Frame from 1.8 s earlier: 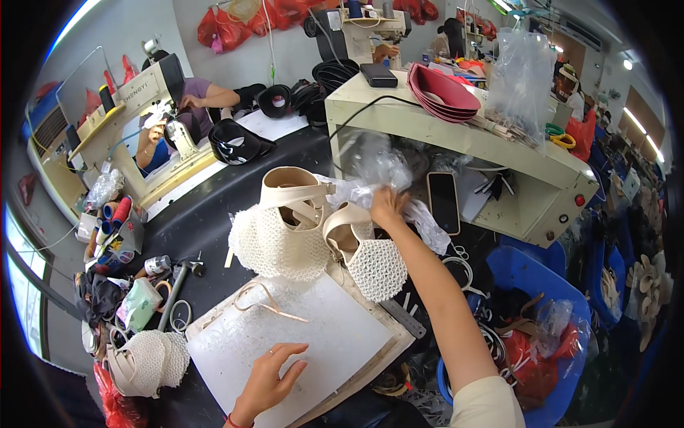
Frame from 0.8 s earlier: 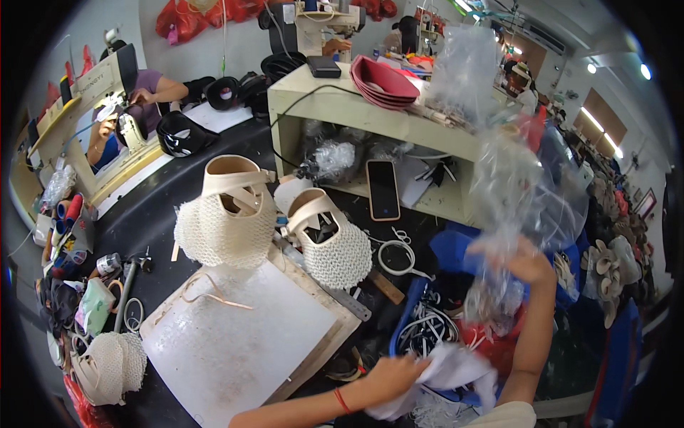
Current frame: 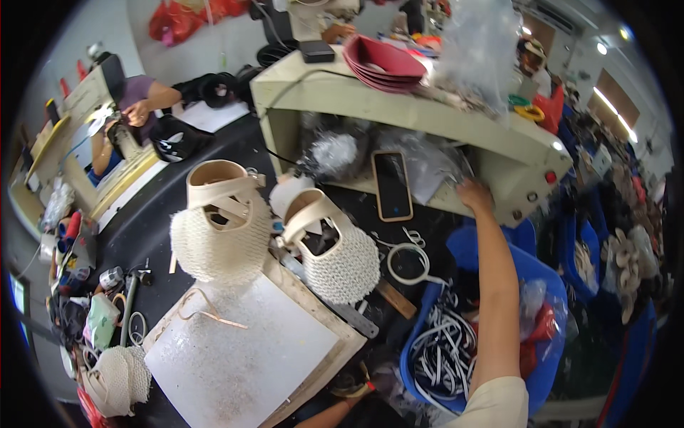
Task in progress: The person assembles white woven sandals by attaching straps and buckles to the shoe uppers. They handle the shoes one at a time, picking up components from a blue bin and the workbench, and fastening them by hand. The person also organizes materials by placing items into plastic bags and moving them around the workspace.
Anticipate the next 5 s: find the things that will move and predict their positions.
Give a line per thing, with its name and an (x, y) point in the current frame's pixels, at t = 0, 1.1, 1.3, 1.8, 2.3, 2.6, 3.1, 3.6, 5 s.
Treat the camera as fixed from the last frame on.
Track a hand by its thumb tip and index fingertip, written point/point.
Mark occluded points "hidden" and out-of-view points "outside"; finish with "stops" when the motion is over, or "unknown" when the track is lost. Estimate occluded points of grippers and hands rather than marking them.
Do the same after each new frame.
crumpled clear plastic bag: (433, 160) (419, 164) stops
red plastic bag: (545, 321) (542, 307) (552, 289) (499, 335) (533, 306) (558, 295) (445, 372) (481, 379) (444, 347)
large clear bag with buckles: (532, 305) (516, 294) (534, 300) (482, 330) (422, 302) (493, 329) (513, 304) stops
left hand: (385, 385)/(376, 379) (371, 403)/(370, 389) (393, 399)/(391, 381) (448, 340)/(450, 328) (400, 299)/(408, 289) (482, 346)/(464, 315) (416, 321)/(409, 294) (423, 320)/(417, 311) (419, 352)/(417, 352)
right hand: (456, 183)/(460, 172) (540, 299)/(542, 301) (552, 285)/(548, 282) (527, 301)/(515, 289) (553, 286)/(548, 286) (577, 293)/(574, 297) (456, 327)/(455, 319) (481, 298)/(484, 296) (333, 217)/(351, 173)

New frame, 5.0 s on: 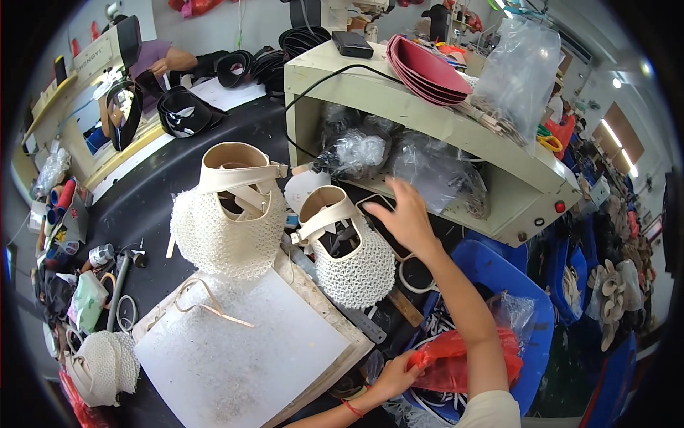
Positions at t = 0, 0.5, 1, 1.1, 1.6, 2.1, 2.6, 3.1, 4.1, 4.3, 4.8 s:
red plastic bag: (454, 361) (452, 363) (475, 331) (482, 320) (451, 326) (443, 325) (465, 309) (461, 320) (458, 332) (476, 319) (458, 315)
knotted clear bag of dark parts: (358, 150) (389, 176) (478, 317) (481, 300) hidden hidden hidden hidden hidden hidden hidden
clear bag of gold buckles: hidden hidden (422, 160) (422, 160) (422, 160) (415, 151) (485, 351) (463, 320) hidden hidden hidden
clear bag of beige parts: hidden hidden (385, 129) (385, 129) (385, 129) (385, 129) (385, 129) (385, 129) (470, 276) (502, 318) (467, 321)
left hand: (426, 361)/(422, 361) (431, 359)/(428, 352) (443, 322)/(444, 348) (445, 320)/(447, 343) (436, 344)/(438, 355) (426, 346)/(429, 354) (434, 318)/(442, 320) (433, 327)/(437, 332) (437, 346)/(437, 333) (461, 329)/(452, 304) (445, 358)/(442, 329)
right hand: (368, 214)/(392, 173) (422, 174)/(427, 163) (494, 306)/(500, 300) (486, 297)/(495, 291) (380, 173)/(386, 175) (408, 151)/(415, 135) (510, 320)/(505, 314) (467, 293)/(467, 287) (494, 264)/(488, 254) (519, 315)/(515, 307) (478, 281)/(476, 282)

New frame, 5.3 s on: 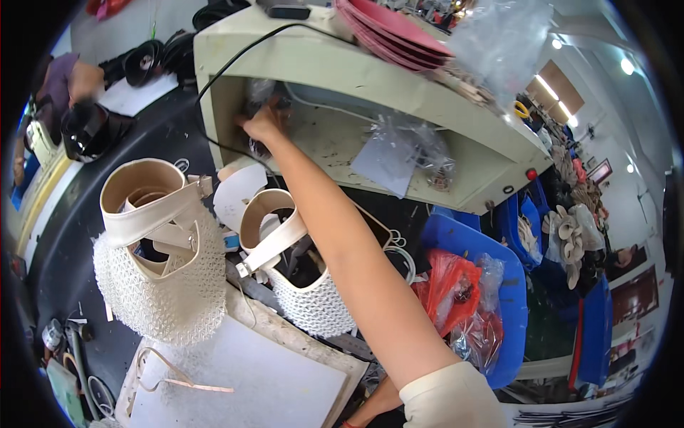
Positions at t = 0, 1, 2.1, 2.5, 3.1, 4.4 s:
red plastic bag: (451, 289) (447, 288) (450, 261) (456, 284) (454, 287) (444, 280)
large clear bag with buckles: (478, 334) (478, 334) (478, 334) (497, 317) (559, 295) (536, 345)
knotted clear bag of dark parts: hidden hidden (450, 293) (469, 300) (466, 302) hidden
clear bag of black parts: (263, 112) (499, 298) (459, 265) (479, 276) (477, 277) hidden
left hand: (419, 381)/(416, 361) (468, 311)/(467, 292) (459, 293)/(451, 281) (441, 316)/(431, 304) (438, 321)/(427, 307) (484, 343)/(474, 327)
right hand: (240, 121)/(281, 96) (500, 306)/(496, 293) (505, 228)/(501, 226) (466, 296)/(482, 287) (575, 275)/(570, 273) (590, 268)/(579, 264)

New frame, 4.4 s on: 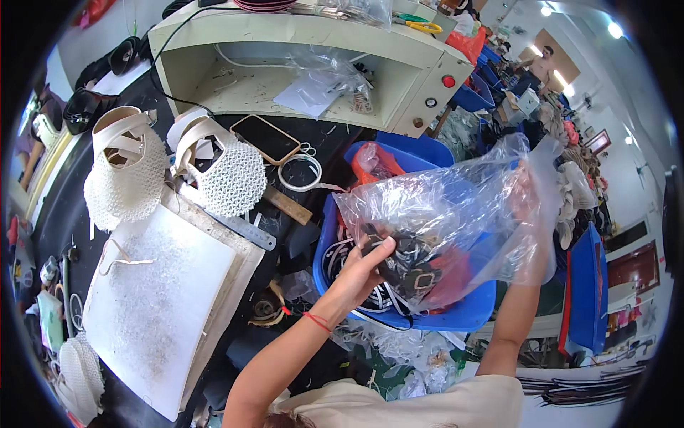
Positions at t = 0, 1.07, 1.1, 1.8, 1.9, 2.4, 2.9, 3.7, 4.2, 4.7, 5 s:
large clear bag with buckles: (438, 230) (435, 281) (435, 276) hidden hidden hidden hidden (396, 352) stops
white woven sandal upper: hidden hidden hidden outside outside outside outside (144, 365) (151, 358) (114, 376) (110, 360)
left hand: (389, 240)/(390, 231) (332, 306)/(327, 288) (323, 309)/(318, 290) outside outside unknown
right hand: (534, 166)/(518, 164) (437, 273)/(437, 269) (446, 266)/(444, 262) (434, 172)/(437, 165) (412, 160)/(415, 149) (145, 349)/(134, 347) (155, 369)/(150, 369) (143, 382)/(130, 358) (134, 367)/(140, 353) (104, 363)/(103, 349) (146, 401)/(134, 390)

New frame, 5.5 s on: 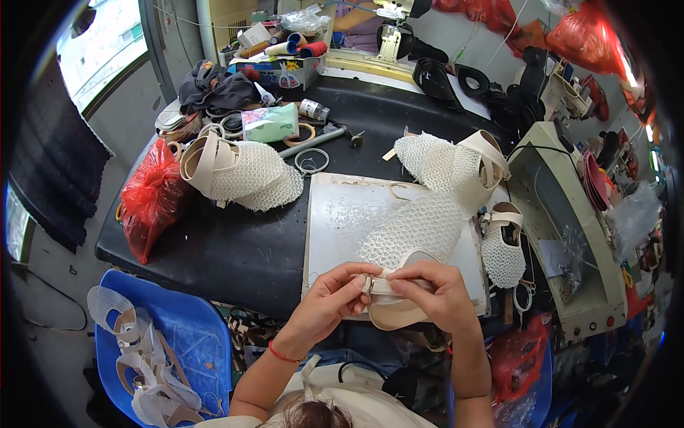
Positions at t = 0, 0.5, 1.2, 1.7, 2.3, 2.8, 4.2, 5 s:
white woven sandal upper: (408, 251) (411, 254) (410, 257) (381, 232) (367, 247) (370, 244) (360, 237) (382, 245)
left hand: (360, 278)/(377, 270) (359, 272)/(378, 265) (358, 273)/(374, 267) (369, 276)/(383, 255) (385, 276)/(390, 265) (382, 277)/(387, 266) (375, 289)/(378, 264) (366, 277)/(366, 261)
right hand: (397, 284)/(392, 274) (395, 294)/(386, 283) (393, 284)/(386, 274) (399, 285)/(401, 254) (412, 261)/(413, 258) (428, 253)/(413, 256) (393, 294)/(393, 266) (374, 272)/(376, 256)

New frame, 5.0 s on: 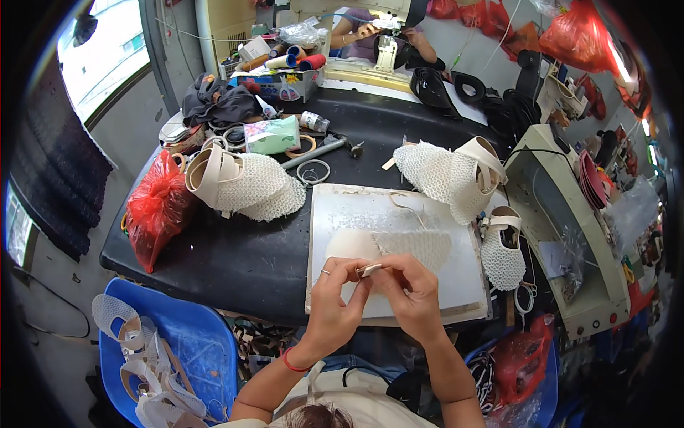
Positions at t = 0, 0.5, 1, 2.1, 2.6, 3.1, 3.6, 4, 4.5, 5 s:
white woven sandal upper: (383, 251) (388, 240) (377, 246) (349, 238) (242, 172) (222, 175) stops
white woven sandal upper: (120, 321) (120, 321) (120, 321) (120, 321) (120, 321) (124, 327) (158, 249) (339, 271) (379, 256) (348, 237)
left hand: (368, 283)/(367, 267) (381, 273)/(387, 254) (382, 272)/(386, 259) (343, 258)/(343, 251) (228, 123)/(201, 114) (145, 334)/(138, 325) (171, 315)/(174, 305) (296, 306)/(291, 277) (406, 323)/(421, 301) (350, 282)/(359, 267)
right hand: (375, 276)/(377, 262) (411, 277)/(405, 275) (402, 267)/(405, 263) (430, 254)/(418, 265) (380, 258)/(371, 269) (368, 263)/(368, 273) (303, 290)/(324, 232) (424, 256)/(451, 244) (413, 277)/(415, 267) (376, 283)/(371, 273)

